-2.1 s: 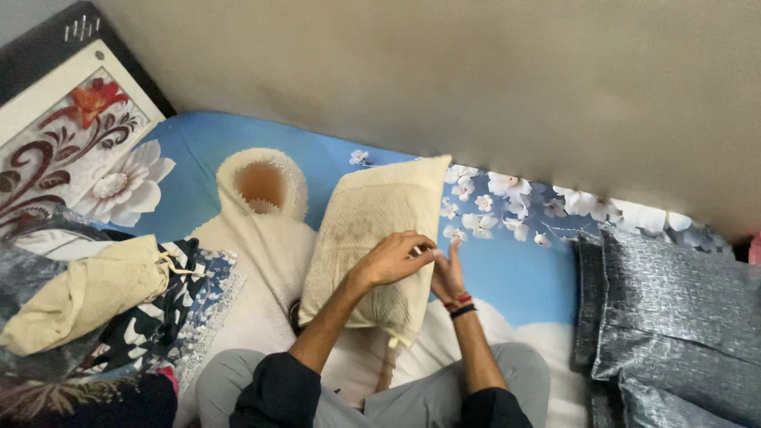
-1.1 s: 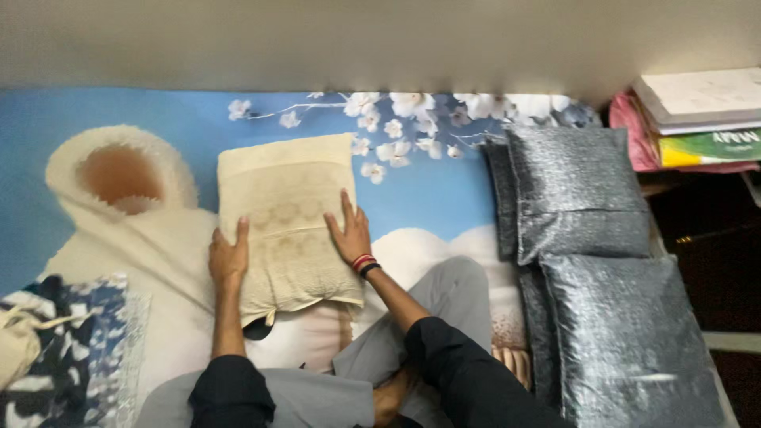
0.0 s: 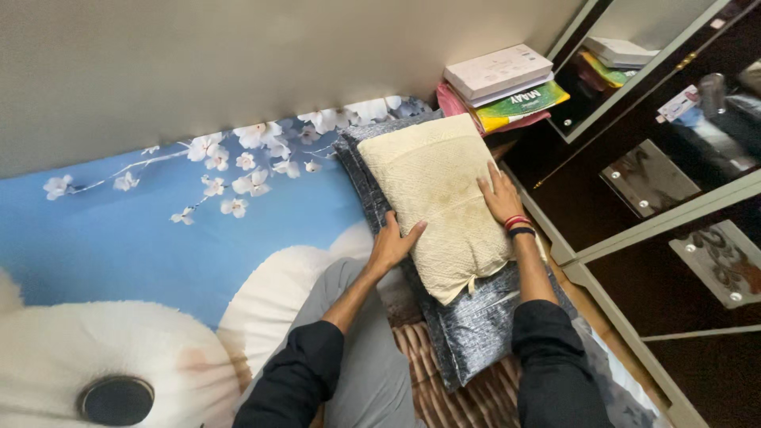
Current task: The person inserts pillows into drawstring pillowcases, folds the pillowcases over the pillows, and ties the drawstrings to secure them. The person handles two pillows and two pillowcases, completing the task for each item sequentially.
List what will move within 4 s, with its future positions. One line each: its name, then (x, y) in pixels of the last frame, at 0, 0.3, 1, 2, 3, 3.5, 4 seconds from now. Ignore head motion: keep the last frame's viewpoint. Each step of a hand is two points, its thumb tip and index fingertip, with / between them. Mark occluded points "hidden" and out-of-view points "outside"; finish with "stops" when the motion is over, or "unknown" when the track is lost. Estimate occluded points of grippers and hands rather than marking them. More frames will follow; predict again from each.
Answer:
pillow in cream pillowcase: (440, 202) (394, 200) stops
cream drawstring pillowcase: outside outside outside outside (100, 318) outside outside
left hand: (423, 225)/(393, 212) (330, 222)/(328, 219) outside (54, 322)/(60, 301) (75, 302)/(90, 297) outside outside
right hand: (480, 181)/(491, 161) (410, 196)/(413, 176) (90, 326)/(81, 309) (172, 221)/(148, 229) (156, 249)/(146, 237) (119, 259)/(113, 257) (148, 111)/(149, 110)

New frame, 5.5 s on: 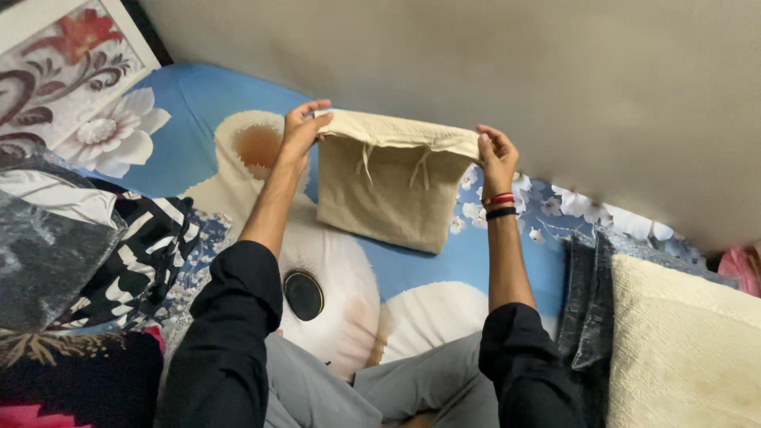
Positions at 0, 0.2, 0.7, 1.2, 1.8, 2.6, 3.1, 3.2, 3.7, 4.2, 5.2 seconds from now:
cream drawstring pillowcase: (392, 176) (399, 102) (386, 209) (386, 201) (389, 199) (389, 204) stops
left hand: (332, 114)/(330, 102) (323, 69)/(321, 54) (333, 254)/(320, 238) (361, 264)/(355, 255) (371, 270)/(365, 263) (359, 273)/(349, 268) (364, 264)/(353, 267) (368, 271)/(357, 268) (347, 304)/(342, 294) (346, 238)/(340, 232) (318, 252)/(329, 239)
right hand: (483, 134)/(479, 127) (500, 98)/(496, 90) (438, 270)/(443, 258) (411, 276)/(413, 271) (416, 265)/(411, 264) (408, 280)/(410, 277) (407, 292)/(407, 294) (404, 297)/(405, 295) (405, 297)/(408, 301) (417, 269)/(412, 255) (444, 273)/(440, 262)

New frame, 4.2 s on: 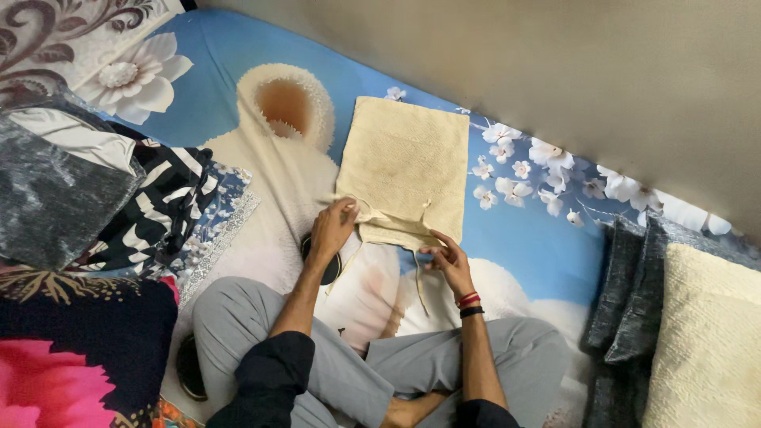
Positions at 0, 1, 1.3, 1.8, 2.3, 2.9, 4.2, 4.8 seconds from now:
cream drawstring pillowcase: (404, 172) (406, 177) (408, 176) (408, 174) (388, 180) (409, 227) (411, 161) (415, 164)
navy pillow with pink flowers: (81, 352) (81, 352) (81, 352) (81, 352) (81, 352) outside (433, 327) (418, 325)
left hand: (361, 209)/(355, 201) (330, 222)/(341, 209) (332, 227)/(336, 218) (342, 226)/(350, 219) outside outside (337, 229)/(336, 229) (367, 210)/(368, 205)
right hand: (434, 248)/(430, 232) (463, 254)/(460, 242) (455, 258)/(450, 243) (443, 261)/(440, 245) (415, 250)/(413, 238) (32, 386)/(6, 341) (463, 253)/(482, 230) (404, 249)/(416, 247)

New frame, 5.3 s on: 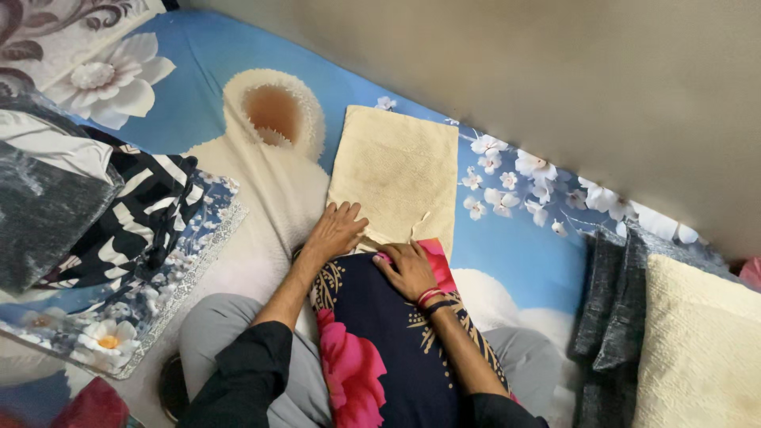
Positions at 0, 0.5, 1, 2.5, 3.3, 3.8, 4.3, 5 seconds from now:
cream drawstring pillowcase: (395, 176) (399, 172) (405, 181) (404, 184) (412, 176) (402, 181) (399, 175) (377, 197)
navy pillow with pink flowers: (402, 339) (397, 346) (387, 350) (406, 330) (409, 334) (409, 334) (404, 320) (398, 329)
left hand: (362, 236)/(364, 223) (367, 199)/(369, 198) (373, 199)/(377, 197) (338, 251)/(341, 239) (366, 224)/(369, 222) (354, 184)/(360, 208) (347, 231)/(338, 229) (352, 265)/(336, 265)
right hand: (375, 260)/(379, 247) (379, 264)/(394, 254) (365, 262)/(374, 255) (427, 236)/(432, 236) (415, 230)/(411, 223) (413, 230)/(417, 225) (383, 239)/(387, 228) (380, 238)/(383, 235)

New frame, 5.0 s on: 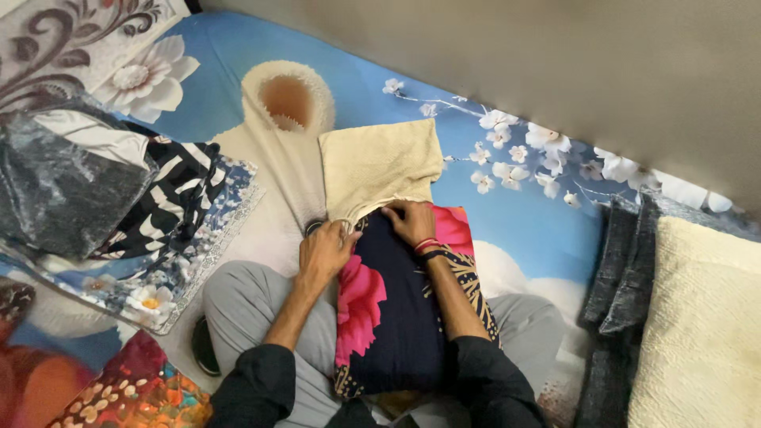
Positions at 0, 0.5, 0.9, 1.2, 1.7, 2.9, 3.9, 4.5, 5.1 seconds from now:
cream drawstring pillowcase: (378, 169) (378, 166) (382, 166) (387, 175) (385, 181) (396, 182) (388, 172) (388, 174) (386, 182)
navy pillow with pink flowers: (407, 300) (404, 301) (406, 305) (405, 310) (408, 314) (406, 293) (399, 286) (405, 291) (403, 293)
left hand: (356, 235)/(342, 236) (420, 198)/(420, 198) (444, 191)/(441, 190) (459, 210)/(455, 207) (441, 243)/(449, 225) (351, 197)/(343, 195) (337, 210)/(335, 218) (345, 224)/(343, 235) (346, 216)/(344, 218)
right hand: (385, 211)/(389, 208) (449, 216)/(466, 211) (435, 220)/(437, 210) (446, 218)/(448, 221) (466, 235)/(463, 228) (466, 215)/(462, 216) (462, 209)/(459, 214) (441, 228)/(454, 208) (452, 217)/(454, 219)

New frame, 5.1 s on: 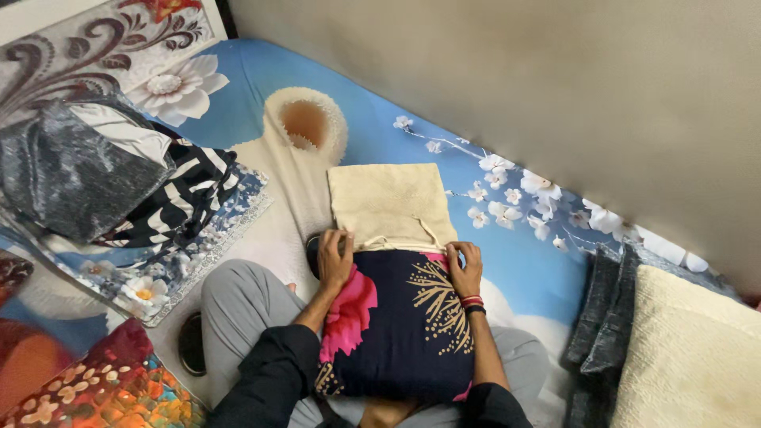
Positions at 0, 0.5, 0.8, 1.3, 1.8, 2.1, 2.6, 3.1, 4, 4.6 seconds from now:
cream drawstring pillowcase: (391, 207) (387, 202) (386, 204) (414, 168) (434, 185) (430, 187) (422, 182) (417, 193) (407, 202) (397, 194)
navy pillow with pink flowers: (396, 316) (395, 313) (392, 311) (419, 263) (428, 266) (408, 276) (400, 287) (397, 296) (399, 304) (400, 301)
left hand: (351, 234)/(347, 236) (340, 234)/(334, 239) (356, 213)/(345, 220) (427, 199)/(431, 185) (423, 206)/(420, 180) (422, 175)/(423, 167) (385, 188)/(383, 184) (366, 215)/(364, 215) (351, 210)/(348, 228) (361, 118)/(347, 118)
right hand: (450, 246)/(451, 249) (439, 250)/(450, 244) (428, 253)/(443, 238) (468, 226)/(460, 223) (474, 262)/(486, 242) (456, 281)/(465, 262) (447, 227)/(451, 221) (448, 230)/(447, 238) (442, 234)/(448, 245) (439, 236)/(443, 246)

